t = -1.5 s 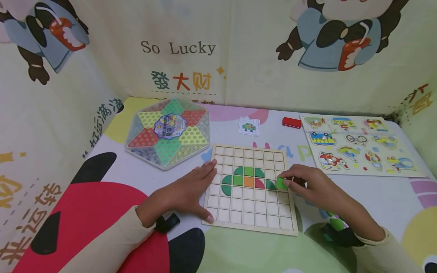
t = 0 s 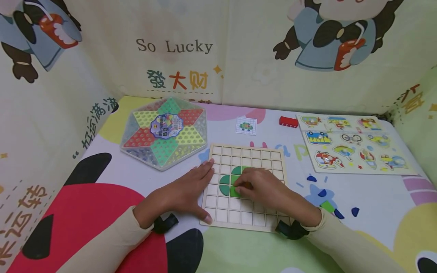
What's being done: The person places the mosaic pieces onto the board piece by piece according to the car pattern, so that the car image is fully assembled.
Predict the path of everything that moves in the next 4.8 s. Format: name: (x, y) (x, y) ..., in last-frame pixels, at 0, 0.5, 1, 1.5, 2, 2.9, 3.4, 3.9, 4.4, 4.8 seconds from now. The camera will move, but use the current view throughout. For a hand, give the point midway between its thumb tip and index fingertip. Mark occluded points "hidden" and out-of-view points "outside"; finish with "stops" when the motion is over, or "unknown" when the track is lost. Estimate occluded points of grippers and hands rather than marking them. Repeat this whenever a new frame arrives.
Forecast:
light green square tile: (328, 207) (328, 207) (328, 207) (328, 207) (328, 207) (326, 207) (324, 206) (321, 205) (310, 200) (289, 188)
right hand: (235, 191) (233, 188) (240, 186) (277, 183) (318, 188) (326, 209) (327, 211) (324, 209) (311, 202) (289, 192)

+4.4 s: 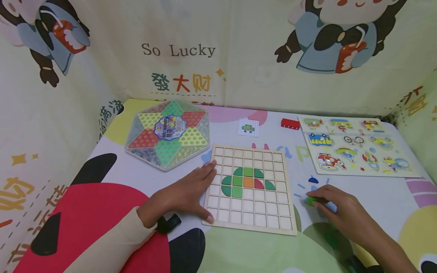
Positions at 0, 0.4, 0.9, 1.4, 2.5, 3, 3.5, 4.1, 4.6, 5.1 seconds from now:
light green square tile: (311, 201) (290, 189) (256, 195) (247, 193) stops
right hand: (312, 203) (290, 193) (256, 195) (247, 194) (247, 190) (249, 188) (275, 188) (314, 202) (336, 218) (336, 226)

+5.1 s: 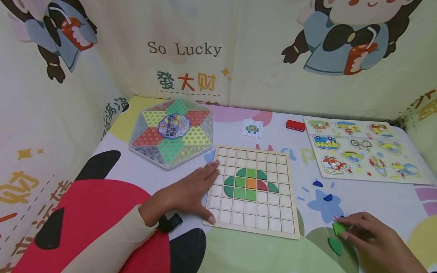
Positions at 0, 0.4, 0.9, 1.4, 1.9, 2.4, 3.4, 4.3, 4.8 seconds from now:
light green square tile: (339, 228) (341, 230) (333, 219) (303, 209) (271, 200) (262, 194) stops
right hand: (340, 231) (340, 235) (333, 220) (305, 211) (271, 199) (261, 194) (270, 194) (312, 216) (331, 240)

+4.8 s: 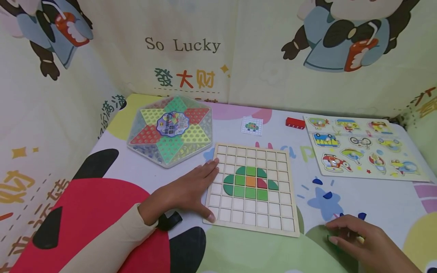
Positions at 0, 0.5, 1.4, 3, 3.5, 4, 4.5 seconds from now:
dark green quarter-circle tile: (333, 242) (333, 242) (303, 215) (272, 196) stops
right hand: (330, 238) (333, 248) (306, 217) (271, 194) (299, 185) (319, 180) (318, 183)

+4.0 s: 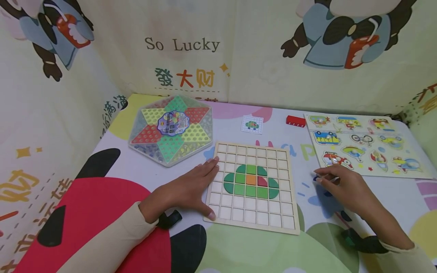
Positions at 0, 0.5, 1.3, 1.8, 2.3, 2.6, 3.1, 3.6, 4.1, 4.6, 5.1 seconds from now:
blue semicircle tile: (317, 179) (317, 177) (316, 171) (290, 181) (271, 198) (263, 202) (260, 205) (262, 203) (262, 204) (262, 207) (262, 207)
right hand: (319, 178) (318, 181) (314, 172) (291, 184) (268, 203) (259, 207) (260, 209) (260, 208) (260, 208) (264, 203) (316, 196)

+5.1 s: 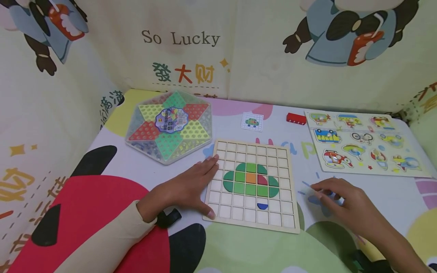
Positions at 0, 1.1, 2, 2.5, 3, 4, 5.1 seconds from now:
blue semicircle tile: hidden (339, 210) (343, 213) (343, 208) (314, 196) (262, 202) (263, 201)
right hand: (316, 196) (341, 218) (350, 221) (347, 213) (317, 202) (263, 204) (269, 197)

